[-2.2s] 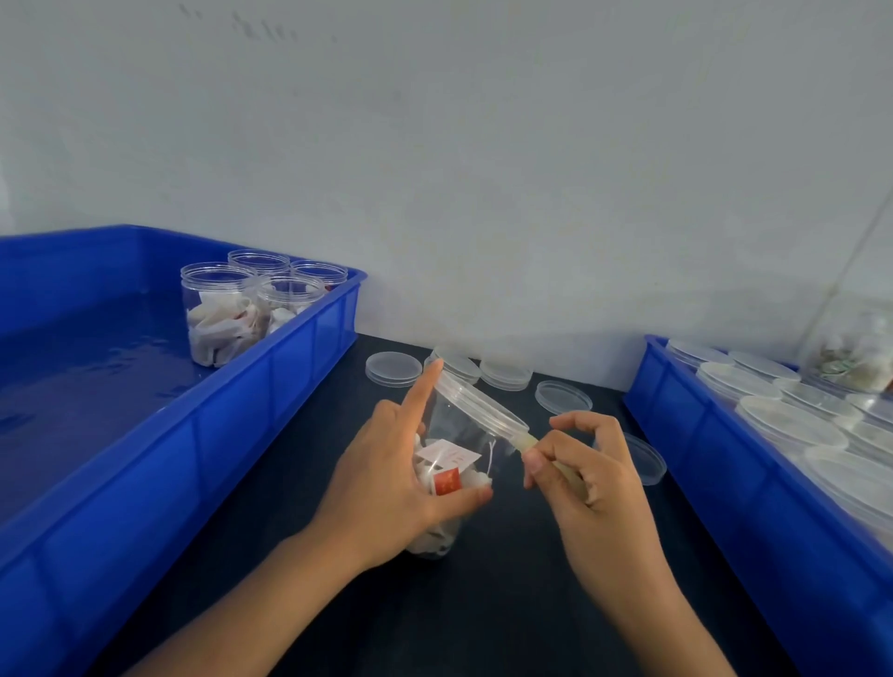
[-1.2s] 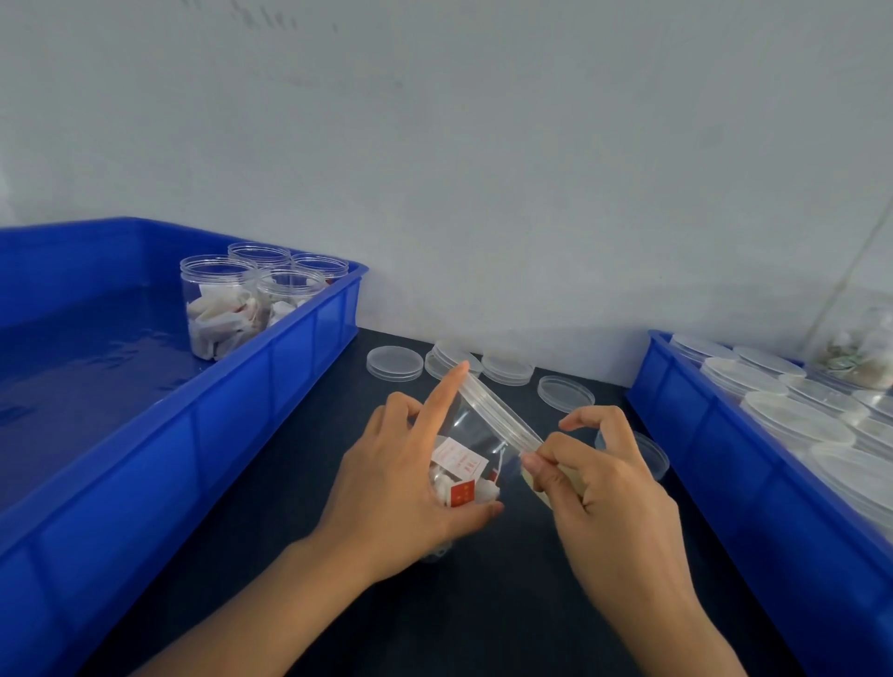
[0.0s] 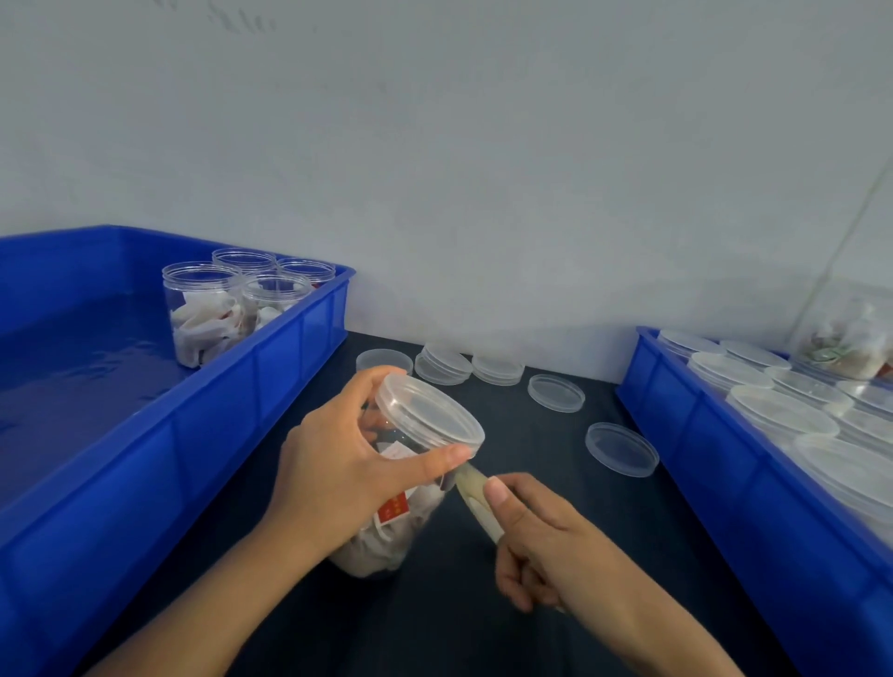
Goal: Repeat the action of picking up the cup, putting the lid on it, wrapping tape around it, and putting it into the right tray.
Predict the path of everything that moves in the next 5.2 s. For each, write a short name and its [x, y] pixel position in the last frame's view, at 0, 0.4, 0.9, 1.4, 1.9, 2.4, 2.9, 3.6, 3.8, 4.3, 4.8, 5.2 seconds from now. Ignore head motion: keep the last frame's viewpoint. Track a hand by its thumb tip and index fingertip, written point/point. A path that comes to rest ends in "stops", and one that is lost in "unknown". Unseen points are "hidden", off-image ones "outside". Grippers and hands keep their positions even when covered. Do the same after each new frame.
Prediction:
lidded clear jar of tea bags: [405, 482] [406, 490] [422, 500] [442, 499] [433, 497] [412, 496] [432, 509] [432, 468] [422, 468] [424, 488] [433, 514] [433, 512]
roll of clear tape: [486, 508] [533, 455] [532, 463] [527, 471] [522, 478] [515, 464] [539, 463] [513, 489] [507, 489] [531, 463] [552, 468] [538, 473]
left hand: [466, 463]/[419, 377] [471, 456]/[435, 390] [471, 457]/[419, 387] [463, 428]/[455, 405] [499, 474]/[439, 385] [471, 451]/[425, 378] [484, 486]/[431, 390] [495, 464]/[417, 354] [485, 463]/[422, 374] [487, 489]/[438, 400] [484, 500]/[444, 407] [470, 468]/[438, 415]
right hand: [479, 479]/[462, 493] [506, 453]/[499, 402] [512, 456]/[491, 390] [528, 463]/[502, 384] [496, 459]/[495, 428] [521, 469]/[533, 515] [535, 463]/[531, 491] [477, 475]/[498, 501] [463, 485]/[488, 495] [528, 475]/[538, 504] [531, 473]/[540, 484] [528, 474]/[530, 489]

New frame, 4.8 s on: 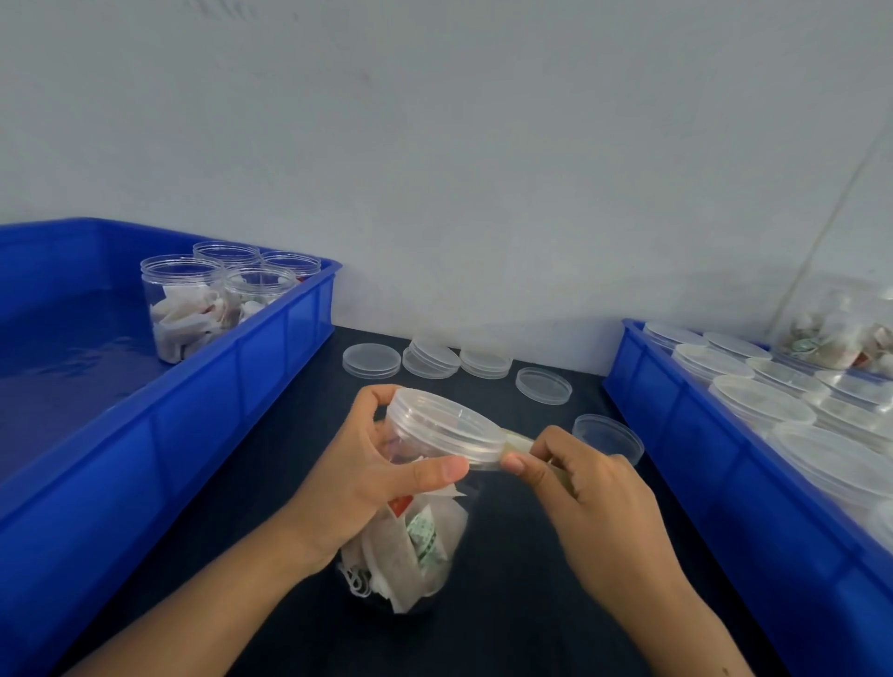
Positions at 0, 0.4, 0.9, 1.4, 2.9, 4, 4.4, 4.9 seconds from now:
lidded clear jar of tea bags: [419, 505] [419, 504] [412, 472] [401, 476] [423, 483] [413, 507] [419, 509] [418, 478]
roll of clear tape: [537, 458] [523, 463] [495, 480] [510, 469] [508, 477] [530, 461] [539, 476] [511, 494]
left hand: [469, 490]/[430, 399] [456, 459]/[425, 408] [467, 479]/[419, 381] [453, 459]/[404, 385] [460, 451]/[437, 393] [454, 478]/[444, 406] [455, 488]/[422, 401] [480, 491]/[430, 382]
right hand: [516, 463]/[527, 474] [514, 463]/[516, 479] [456, 479]/[479, 496] [502, 473]/[519, 499] [481, 467]/[503, 517] [515, 464]/[530, 492] [511, 465]/[529, 499] [474, 478]/[511, 528]

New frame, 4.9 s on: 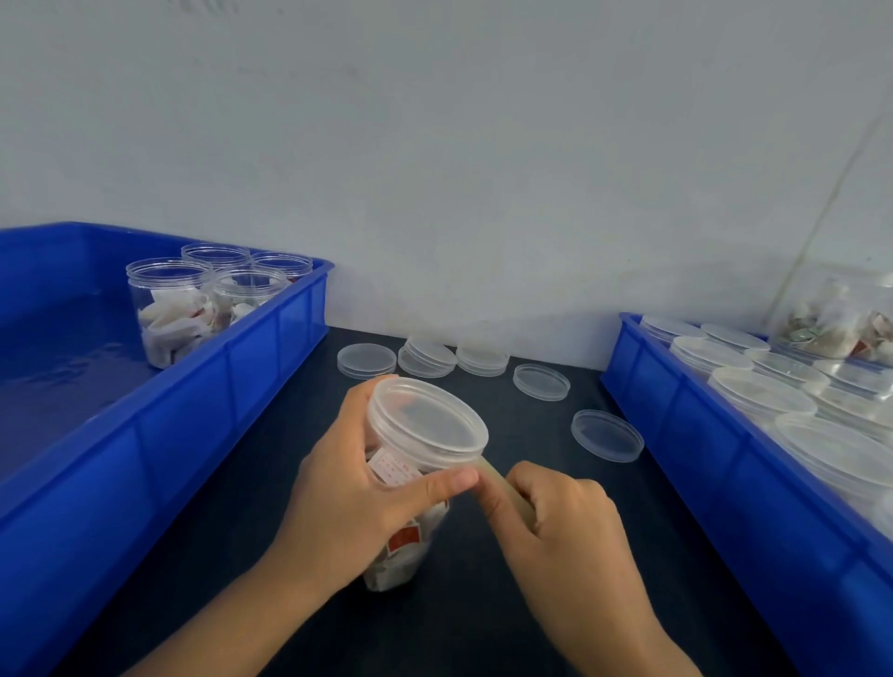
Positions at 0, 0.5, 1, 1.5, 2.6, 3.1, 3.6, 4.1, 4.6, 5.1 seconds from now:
lidded clear jar of tea bags: [413, 482] [395, 484] [416, 511] [418, 513] [394, 488] [403, 501] [405, 497] [402, 497] [408, 503] [412, 502]
roll of clear tape: [509, 496] [500, 478] [538, 454] [526, 466] [514, 465] [528, 444] [566, 440] [565, 442] [537, 444] [530, 452]
left hand: [478, 494]/[424, 382] [448, 477]/[402, 381] [461, 499]/[449, 415] [448, 498]/[428, 406] [435, 472]/[417, 388] [440, 472]/[442, 403] [438, 465]/[434, 400] [439, 475]/[431, 397] [444, 484]/[415, 384] [433, 439]/[417, 401]
right hand: [471, 480]/[511, 529] [472, 487]/[517, 530] [518, 475]/[548, 498] [498, 465]/[537, 507] [495, 476]/[508, 496] [510, 458]/[522, 485] [518, 442]/[556, 497] [519, 444]/[561, 500] [499, 440]/[524, 483] [516, 468]/[517, 480]

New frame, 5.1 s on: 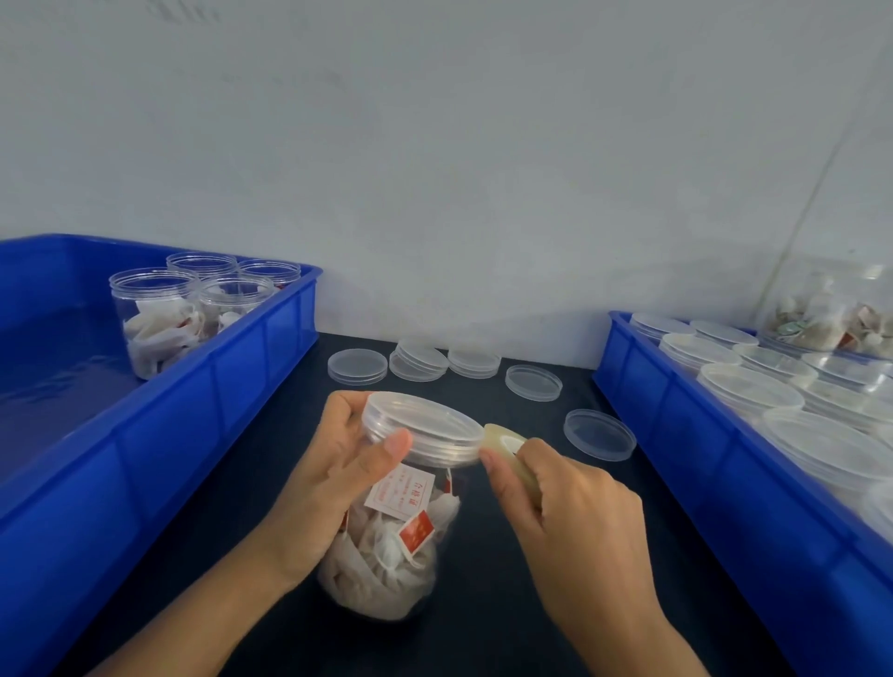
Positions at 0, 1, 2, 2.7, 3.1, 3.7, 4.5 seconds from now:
lidded clear jar of tea bags: [398, 510] [400, 486] [389, 453] [400, 457] [408, 456] [414, 460] [425, 466]
roll of clear tape: [516, 455] [503, 465] [474, 472] [488, 469] [493, 467] [502, 466] [508, 464]
left hand: [415, 446]/[403, 407] [469, 507]/[386, 392] [471, 518]/[407, 370] [479, 509]/[402, 383] [480, 513]/[415, 383] [487, 507]/[426, 378] [500, 514]/[436, 390]
right hand: [501, 473]/[505, 484] [463, 482]/[495, 511] [448, 479]/[457, 506] [475, 478]/[481, 508] [484, 466]/[494, 499] [497, 465]/[502, 499] [510, 467]/[507, 497]

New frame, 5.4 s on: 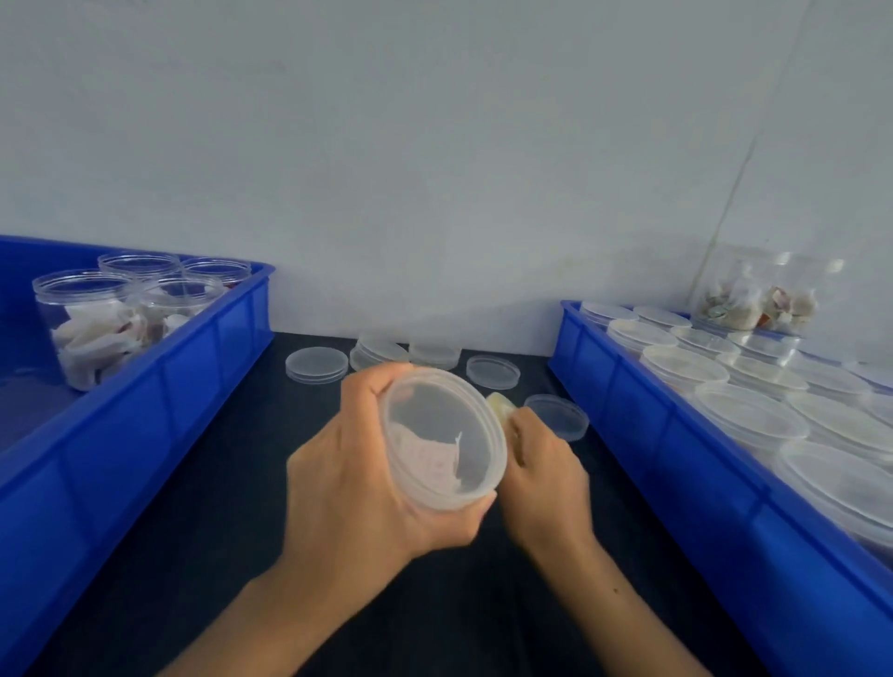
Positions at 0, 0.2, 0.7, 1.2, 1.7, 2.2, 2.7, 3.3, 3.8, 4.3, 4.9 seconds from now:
lidded clear jar of tea bags: [426, 454] [419, 441] [342, 419] [390, 459] [498, 406] outside outside outside hidden hidden hidden
roll of clear tape: [502, 416] [478, 423] [446, 475] [455, 487] stops
left hand: [508, 517]/[423, 371] [497, 497]/[415, 354] [409, 419]/[304, 331] [424, 426]/[371, 357] [553, 341]/[463, 274] outside outside outside [570, 391]/[556, 390] [140, 309]/[169, 304] [155, 300]/[165, 285]
right hand: [492, 421]/[495, 443] [464, 441]/[462, 442] [401, 485]/[421, 481] [422, 412]/[406, 364] [531, 306]/[501, 289] outside outside outside [584, 374]/[573, 357] [268, 329]/[248, 326] [203, 304]/[200, 281]

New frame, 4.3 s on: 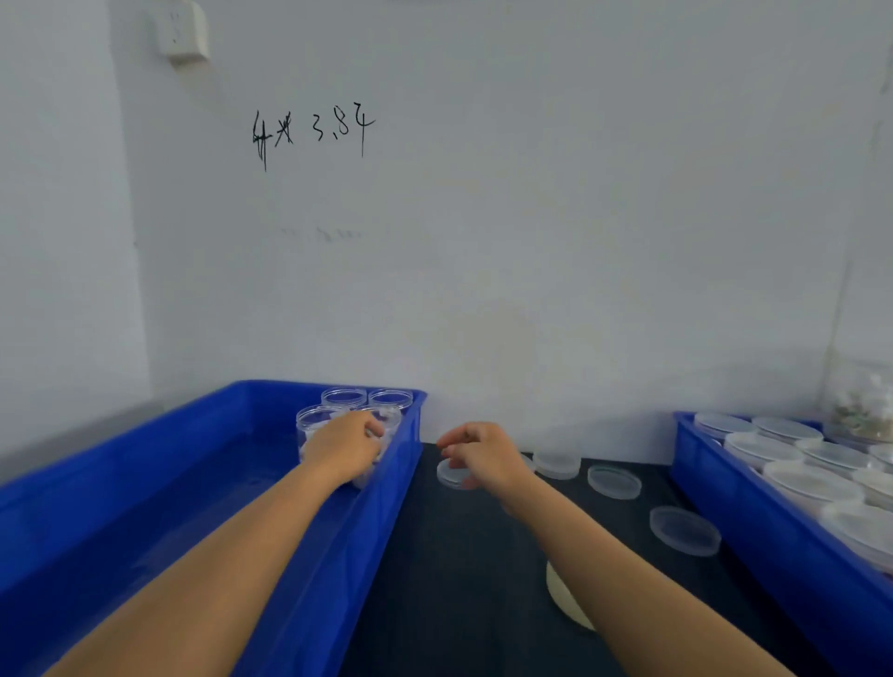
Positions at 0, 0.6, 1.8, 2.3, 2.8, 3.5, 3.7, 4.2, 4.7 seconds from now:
clear jar of white tea bags: [377, 440] [374, 447] [514, 481] [517, 514] [517, 515] [516, 517] [520, 515] [534, 537] [546, 552]
translucent round plastic lid: [685, 530] [685, 530] [685, 530] [685, 530] [668, 519] [643, 503] [620, 491] [626, 524] [603, 515]
left hand: [374, 440]/[386, 435] [363, 427]/[367, 415] [539, 497]/[491, 428] [547, 565]/[489, 488] [547, 564]/[496, 479] [546, 561]/[490, 483] [545, 558]/[487, 512] [532, 554]/[494, 512] [543, 560]/[515, 510]
right hand: [454, 454]/[441, 451] [392, 428]/[387, 411] [521, 459]/[525, 454] [540, 512]/[544, 500] [627, 508]/[637, 479] [615, 499]/[647, 478] [602, 459]/[621, 446] [645, 507]/[622, 510] [597, 525]/[583, 487]

